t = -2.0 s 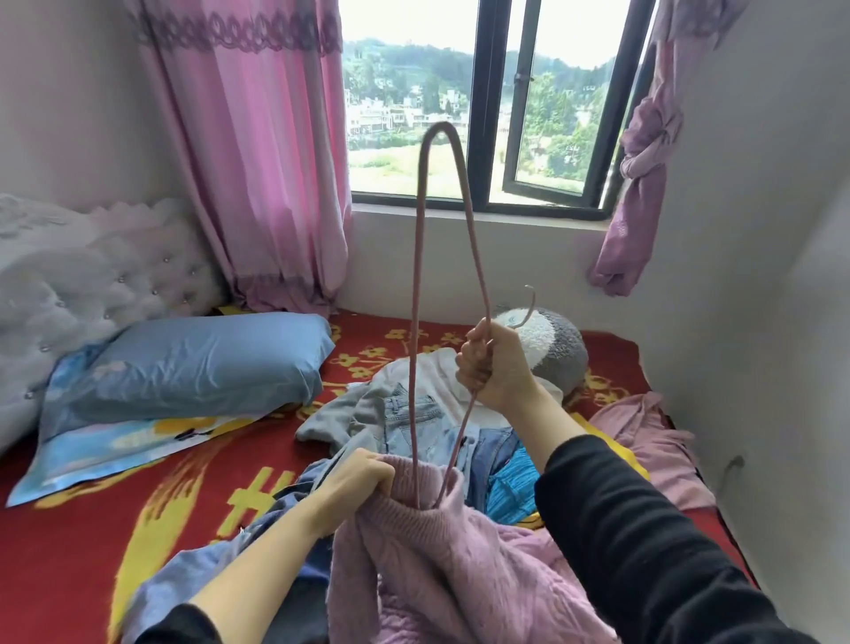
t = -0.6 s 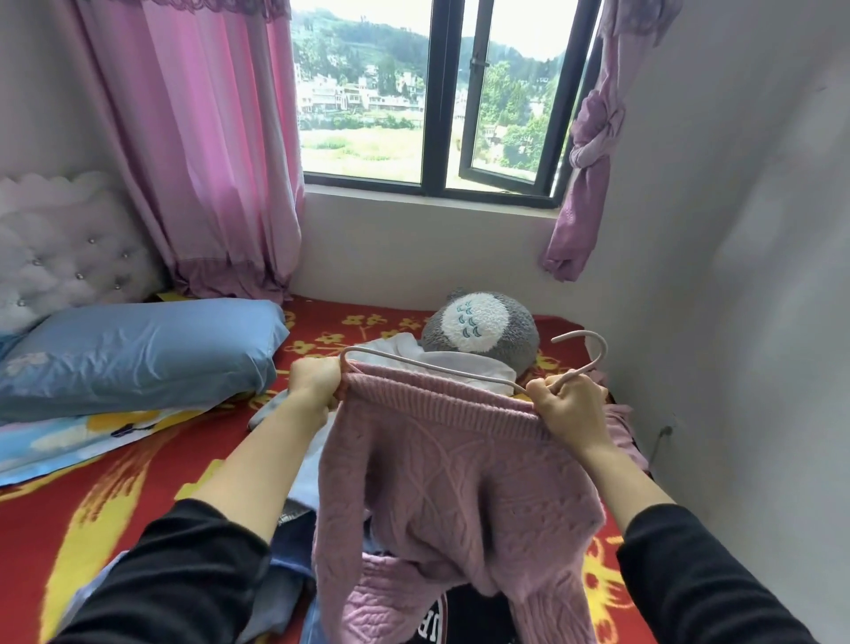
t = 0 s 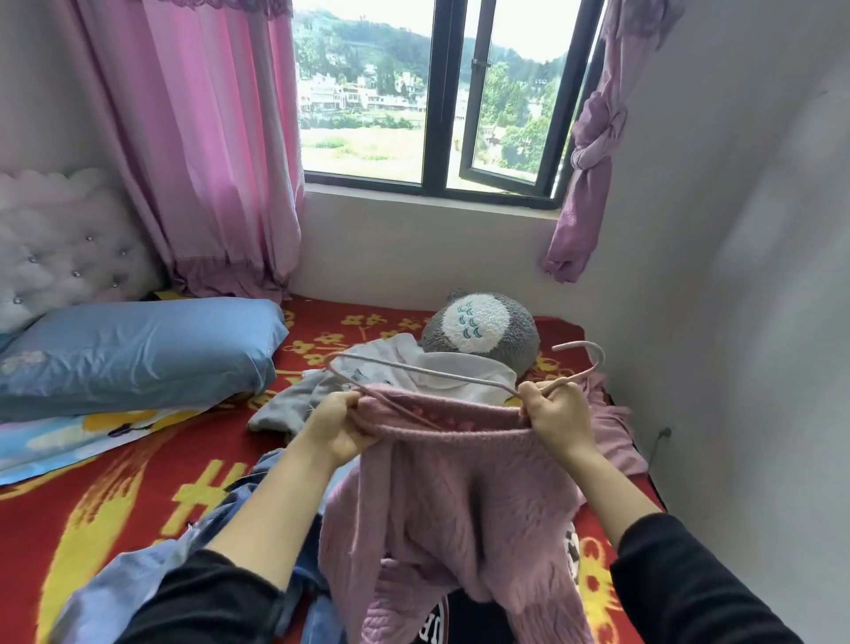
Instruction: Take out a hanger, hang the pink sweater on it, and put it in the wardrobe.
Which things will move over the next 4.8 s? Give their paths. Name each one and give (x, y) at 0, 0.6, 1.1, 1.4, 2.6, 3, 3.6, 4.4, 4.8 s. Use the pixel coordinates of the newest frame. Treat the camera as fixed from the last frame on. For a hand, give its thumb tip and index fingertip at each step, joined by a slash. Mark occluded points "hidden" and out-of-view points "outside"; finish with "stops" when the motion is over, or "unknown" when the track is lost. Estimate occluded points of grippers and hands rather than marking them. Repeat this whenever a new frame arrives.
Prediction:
pink knit sweater: (458, 511) (462, 512) (491, 495) (477, 464) hidden hidden hidden hidden hidden
pink hanger: (498, 388) (522, 414) (490, 354) (462, 280) hidden hidden hidden hidden hidden
left hand: (366, 398)/(382, 396) (373, 375)/(377, 369) (408, 338)/(412, 335) (349, 322)/(339, 317) unknown
right hand: (524, 383)/(522, 420) (539, 408)/(546, 443) (487, 334)/(503, 363) (452, 263)/(469, 289) unknown

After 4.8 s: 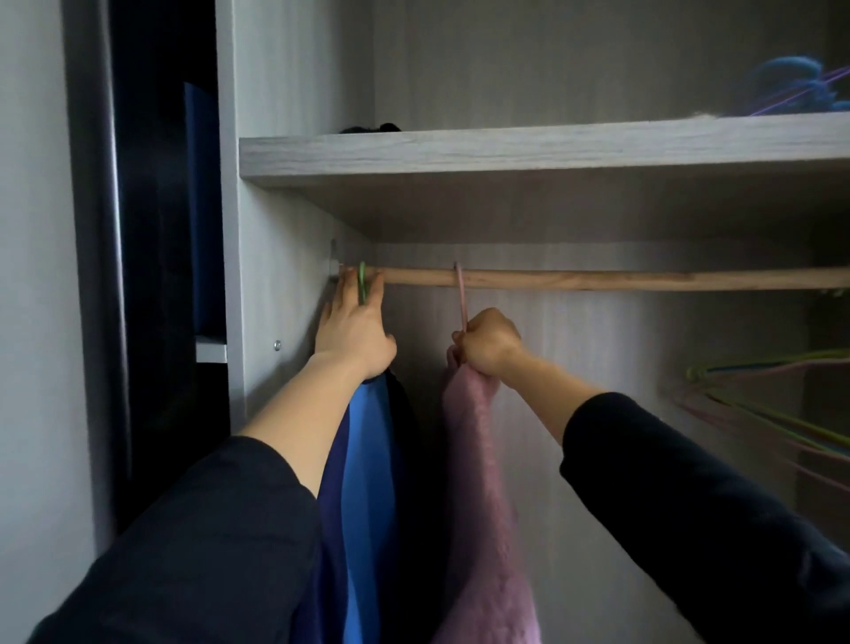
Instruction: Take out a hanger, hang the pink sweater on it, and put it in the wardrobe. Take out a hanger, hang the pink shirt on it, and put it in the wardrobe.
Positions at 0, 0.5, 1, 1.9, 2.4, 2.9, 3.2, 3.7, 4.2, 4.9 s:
pink knit sweater: (481, 518) (424, 503) (529, 425) (529, 425) (529, 425) hidden hidden hidden hidden hidden
pink hanger: (464, 325) (398, 324) (400, 332) hidden hidden hidden hidden hidden hidden hidden
pink hanger: outside outside outside (836, 404) (847, 434) outside hidden hidden hidden hidden
left hand: (388, 331)/(375, 263) (363, 314)/(376, 260) (516, 294)/(519, 242) (673, 341)/(695, 275) (697, 352)/(701, 280) outside unknown
right hand: (455, 331)/(462, 341) (391, 328)/(390, 347) (554, 337)/(553, 349) outside outside outside unknown

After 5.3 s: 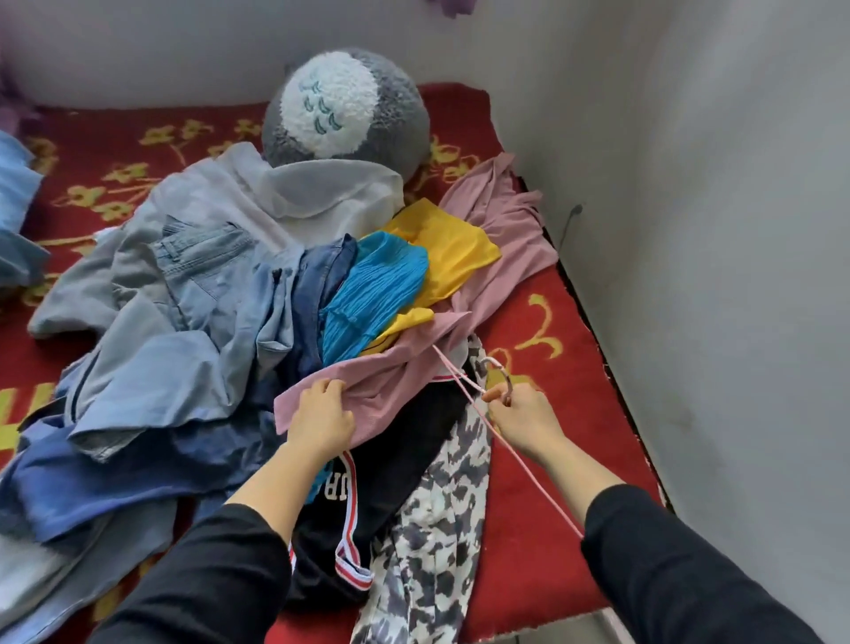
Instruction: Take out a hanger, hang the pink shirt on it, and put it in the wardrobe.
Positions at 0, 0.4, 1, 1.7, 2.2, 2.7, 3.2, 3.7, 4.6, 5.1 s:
pink hanger: (498, 425) (507, 418) (495, 427) (748, 389) outside (773, 363) (687, 98) (609, 300) (479, 300) (413, 410)
pink button-up shirt: (432, 325) (429, 338) (454, 353) (555, 342) (573, 370) (499, 394) (431, 323) (390, 396) (428, 384) (439, 433)
left hand: (339, 410)/(338, 379) (330, 388)/(332, 373) (444, 409)/(459, 407) (541, 297)/(545, 296) (700, 189)/(675, 229) (483, 233)/(450, 254) (193, 92)/(221, 139) (249, 164)/(262, 186) (344, 363)/(353, 337) (345, 319)/(356, 320)
right hand: (497, 402)/(481, 403) (494, 400)/(487, 406) (484, 372)/(486, 375) (722, 370)/(733, 372) outside (679, 354)/(668, 342) (660, 141)/(656, 136) (613, 226)/(601, 241) (478, 216)/(460, 247) (494, 383)/(451, 341)

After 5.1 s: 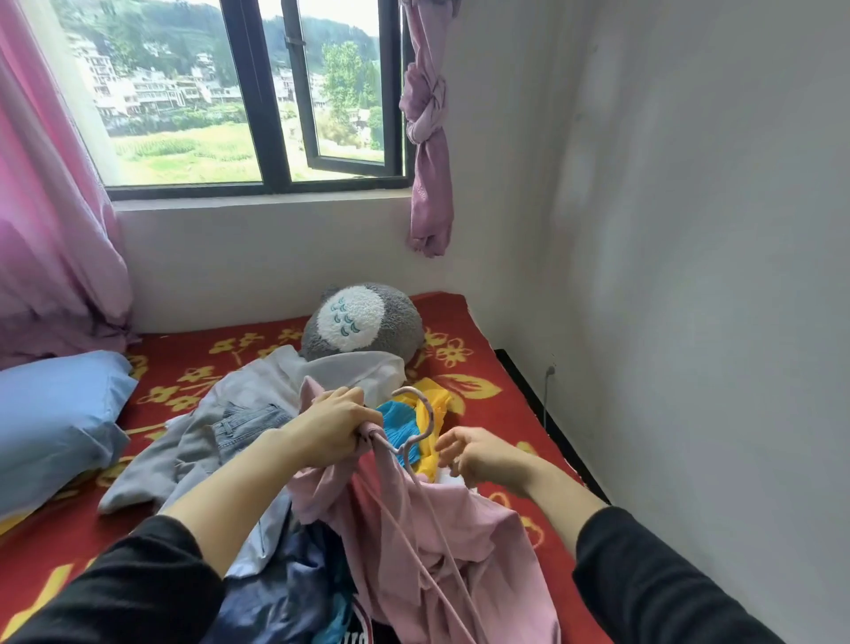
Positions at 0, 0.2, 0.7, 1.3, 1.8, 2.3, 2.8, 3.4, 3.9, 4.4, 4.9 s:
pink hanger: (412, 498) (428, 490) (428, 480) (422, 427) (407, 411) (384, 419) (93, 633) hidden hidden hidden hidden
pink button-up shirt: (438, 544) (425, 550) (438, 532) (436, 520) (434, 511) (399, 518) outside hidden hidden hidden hidden
left hand: (370, 439)/(376, 442) (380, 432)/(401, 434) (353, 429)/(383, 432) (350, 408)/(375, 382) (343, 416)/(369, 396) (311, 422)/(310, 398) outside unknown
right hand: (462, 477)/(435, 455) (392, 498)/(404, 489) (495, 428)/(481, 422) (586, 432)/(576, 420) (495, 438)/(484, 411) (408, 391)/(406, 376) (150, 491)/(142, 485) unknown

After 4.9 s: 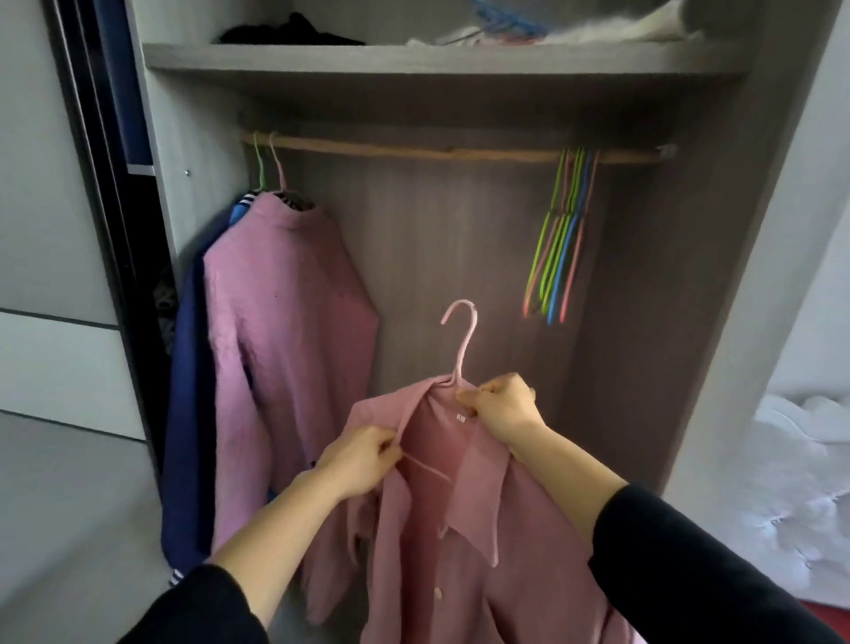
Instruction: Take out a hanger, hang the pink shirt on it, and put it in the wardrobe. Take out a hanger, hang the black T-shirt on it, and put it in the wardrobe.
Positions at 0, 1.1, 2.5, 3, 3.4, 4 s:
pink hanger: (454, 396) (344, 173) (330, 192) stops
pink button-up shirt: (458, 524) (341, 288) (342, 267) stops
green hanger: hidden (522, 215) (522, 215) (529, 252) (522, 239) (461, 273)
left hand: (396, 445)/(382, 462) (291, 198)/(284, 164) (390, 185)/(394, 140) (415, 191)/(421, 140) (417, 191)/(422, 139) (434, 242)/(437, 197)
right hand: (456, 391)/(468, 423) (341, 182)/(343, 187) (432, 206)/(442, 203) (537, 217)/(544, 199) (534, 210)/(545, 206) (483, 248)/(482, 259)

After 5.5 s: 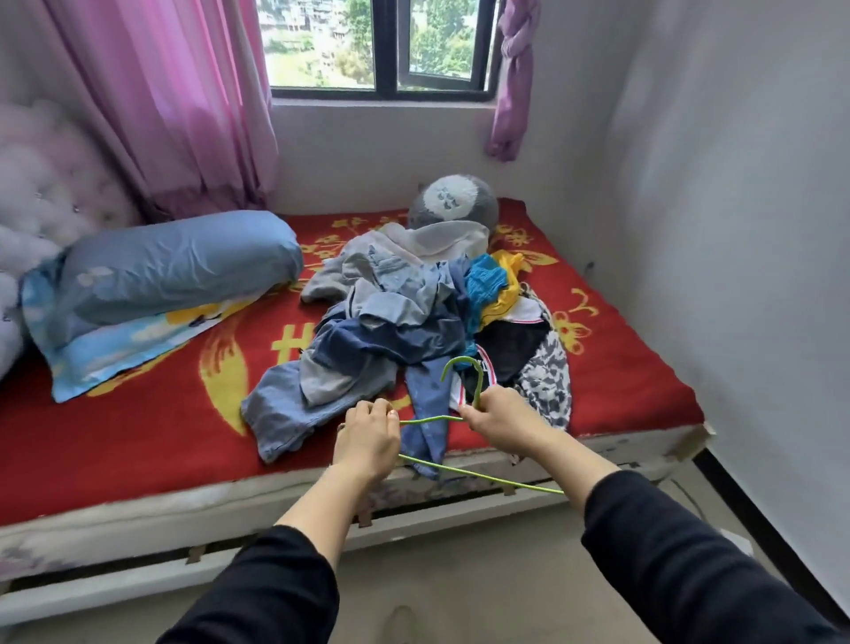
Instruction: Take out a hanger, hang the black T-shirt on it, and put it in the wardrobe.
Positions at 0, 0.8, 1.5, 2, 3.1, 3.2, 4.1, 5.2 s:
green hanger: (478, 445) (567, 350) (542, 360) (535, 357) (647, 206) (658, 188) (625, 133) (570, 179)
black jersey T-shirt: (502, 348) (502, 348) (506, 343) (516, 325) (580, 242) (581, 227) (529, 262) (547, 243)
left hand: (391, 411)/(389, 418) (493, 365)/(492, 372) (509, 373)/(506, 373) (514, 339)/(508, 341) (536, 194)/(538, 194) (543, 161)/(542, 156) (544, 170)/(541, 178) (504, 166)/(499, 167)
right hand: (461, 408)/(489, 427) (572, 334)/(574, 340) (537, 366)/(532, 362) (521, 367)/(532, 360) (641, 200)/(655, 190) (650, 180)/(666, 168) (654, 118)/(645, 127) (580, 167)/(584, 179)

